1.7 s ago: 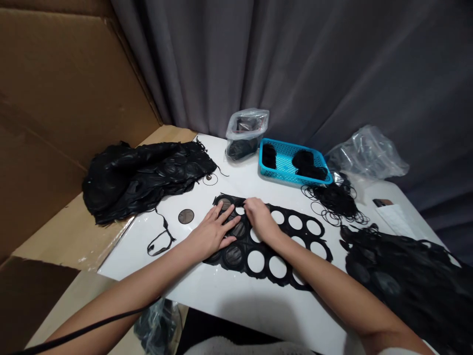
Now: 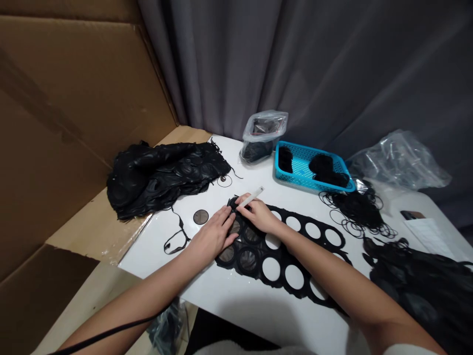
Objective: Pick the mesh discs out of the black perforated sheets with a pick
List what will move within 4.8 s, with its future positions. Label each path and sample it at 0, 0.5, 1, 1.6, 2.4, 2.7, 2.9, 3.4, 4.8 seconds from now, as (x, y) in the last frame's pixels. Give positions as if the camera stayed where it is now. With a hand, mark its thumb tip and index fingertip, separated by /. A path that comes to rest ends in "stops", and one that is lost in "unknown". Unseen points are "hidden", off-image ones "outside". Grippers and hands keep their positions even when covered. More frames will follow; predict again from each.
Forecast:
white pick tool: (250, 198) (250, 198) (283, 179) (250, 219) (293, 195) (273, 227) (271, 227) (269, 228) (272, 257)
black mesh disc: (234, 204) (234, 204) (260, 187) hidden hidden hidden hidden hidden hidden
black mesh disc: (234, 226) (234, 226) (234, 226) (231, 226) (266, 200) hidden hidden hidden hidden
left hand: (238, 233)/(237, 215) (236, 233)/(236, 216) (237, 231)/(236, 216) (230, 256)/(232, 240) (230, 253)/(233, 242) (245, 263)/(250, 244) (244, 262)/(249, 245) (243, 262)/(249, 244) (242, 298)/(248, 277)
right hand: (238, 207)/(236, 210) (238, 207)/(238, 210) (264, 181)/(267, 190) (235, 229)/(233, 231) (269, 197)/(268, 205) (256, 234)/(254, 239) (256, 234)/(257, 240) (255, 235)/(254, 238) (254, 268)/(256, 275)

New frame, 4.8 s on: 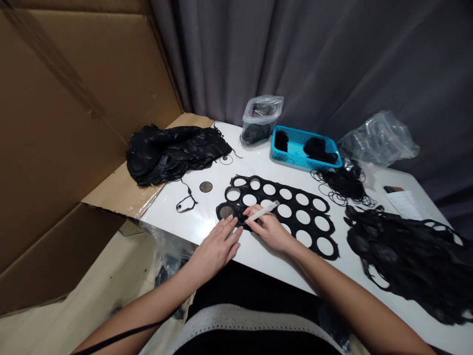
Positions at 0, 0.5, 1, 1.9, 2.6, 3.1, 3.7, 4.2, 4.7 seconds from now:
white pick tool: (262, 211) (276, 198) (290, 185) (239, 207) (239, 209) (269, 181) (449, 261) (319, 216) (274, 209)
black mesh disc: (245, 218) (244, 218) (266, 196) hidden hidden hidden hidden hidden hidden
black mesh disc: (226, 212) (226, 212) (226, 212) (221, 211) (221, 211) (243, 195) hidden hidden hidden
left hand: (238, 243)/(243, 229) (236, 241)/(243, 228) (236, 241)/(242, 230) (220, 235)/(226, 223) (219, 235)/(227, 223) (217, 233)/(227, 225) (239, 222)/(242, 224) (240, 220)/(243, 225) (227, 223)/(233, 226)
right hand: (248, 219)/(249, 225) (246, 226)/(240, 227) (269, 187)/(272, 197) (226, 216)/(226, 219) (226, 216)/(225, 220) (249, 185)/(253, 193) (421, 245)/(433, 255) (292, 215)/(289, 222) (257, 214)/(255, 217)

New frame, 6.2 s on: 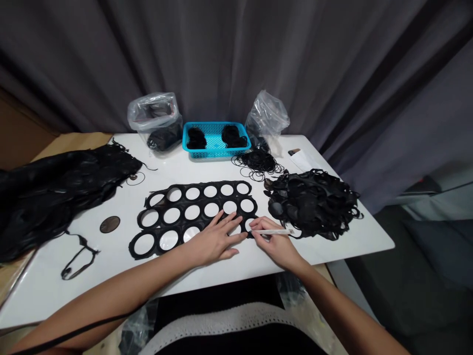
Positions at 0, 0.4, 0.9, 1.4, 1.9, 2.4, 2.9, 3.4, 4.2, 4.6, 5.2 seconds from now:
white pick tool: (271, 232) (269, 227) (266, 201) (261, 213) (281, 169) (257, 184) (248, 195) (248, 176) (232, 207) (260, 166) (246, 209)
left hand: (237, 252)/(248, 236) (237, 252)/(247, 236) (243, 242)/(249, 225) (242, 242)/(249, 225) (242, 241)/(249, 223) (238, 219)/(241, 204) (238, 219)/(242, 204) (227, 218)/(227, 200) (225, 219)/(226, 202) (224, 221)/(225, 203) (221, 238)/(227, 221)
right hand: (255, 231)/(255, 236) (268, 216)/(261, 214) (251, 206)/(250, 210) (248, 214)/(243, 215) (269, 170)/(269, 174) (243, 191)/(244, 194) (249, 188)/(245, 191) (236, 183)/(239, 188) (230, 197)/(226, 199) (250, 171)/(251, 175) (230, 214)/(230, 218)

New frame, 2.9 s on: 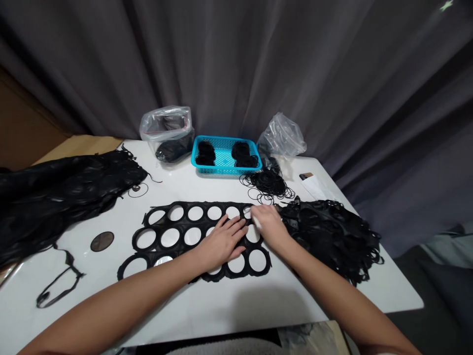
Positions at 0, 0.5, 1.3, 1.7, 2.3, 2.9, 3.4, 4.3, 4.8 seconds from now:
white pick tool: (256, 221) (259, 200) (238, 233) (272, 191) (254, 240) (245, 254) (284, 215) (249, 304) (289, 225)
left hand: (244, 248)/(249, 230) (232, 245)/(234, 224) (229, 246)/(232, 226) (228, 248)/(231, 228) (223, 269)/(232, 249) (222, 269)/(232, 249) (222, 276)/(233, 256) (222, 301)/(235, 279) (217, 308)/(232, 283)
right hand: (258, 213)/(254, 215) (246, 207)/(248, 212) (237, 221)/(232, 222) (262, 194)/(262, 199) (236, 244)/(236, 248) (235, 251)/(231, 254) (269, 215)/(268, 219) (241, 287)/(231, 285) (269, 226)/(268, 230)

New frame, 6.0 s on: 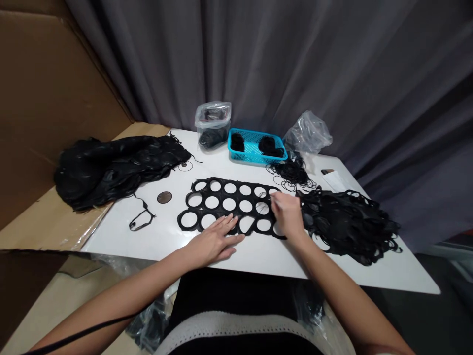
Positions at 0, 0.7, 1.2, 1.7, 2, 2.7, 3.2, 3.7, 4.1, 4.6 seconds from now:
white pick tool: (276, 201) (265, 199) (262, 208) (280, 179) (261, 184) (254, 202) (270, 166) (244, 185) (238, 200) (253, 165)
left hand: (233, 249)/(245, 238) (239, 228)/(244, 216) (236, 231)/(244, 217) (235, 233)/(243, 218) (238, 215)/(242, 199) (236, 215)/(243, 198) (233, 214)/(236, 194) (224, 215)/(229, 198) (224, 215)/(229, 198) (220, 215)/(222, 194)
right hand: (272, 204)/(267, 207) (254, 202)/(253, 206) (248, 211)/(247, 215) (275, 177)/(274, 181) (251, 188)/(252, 191) (247, 198)/(243, 198) (257, 171)/(261, 176) (232, 191)/(233, 194) (230, 197)/(227, 199) (242, 170)/(246, 174)

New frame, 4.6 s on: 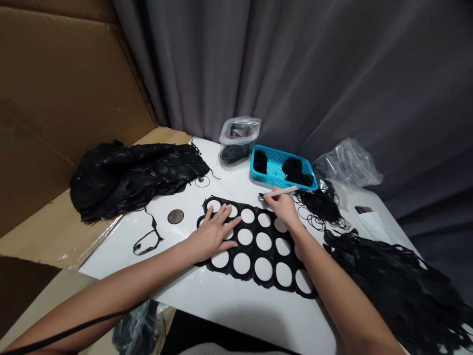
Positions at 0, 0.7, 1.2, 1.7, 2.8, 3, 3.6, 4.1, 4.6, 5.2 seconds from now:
white pick tool: (281, 192) (245, 219) (269, 186) (229, 205) (239, 203) (226, 224) (224, 215) (223, 214) (224, 231) (217, 241)
black perforated sheet: (254, 243) (254, 243) (254, 243) (254, 243) (254, 243) (254, 243) (250, 246) stops
left hand: (236, 244)/(240, 220) (227, 244)/(229, 222) (227, 245)/(229, 223) (213, 239)/(212, 218) (207, 251)/(206, 234) (208, 261)/(207, 242) (207, 243)/(203, 213) (184, 225)/(190, 214) (199, 254)/(204, 241) (201, 255)/(203, 241)
right hand: (267, 195)/(271, 200) (232, 219)/(233, 224) (262, 185)/(260, 189) (214, 212)/(217, 214) (223, 210)/(226, 214) (210, 232)/(214, 236) (203, 231)/(211, 232) (204, 225)/(219, 225) (209, 236)/(211, 242) (208, 241)/(205, 246)

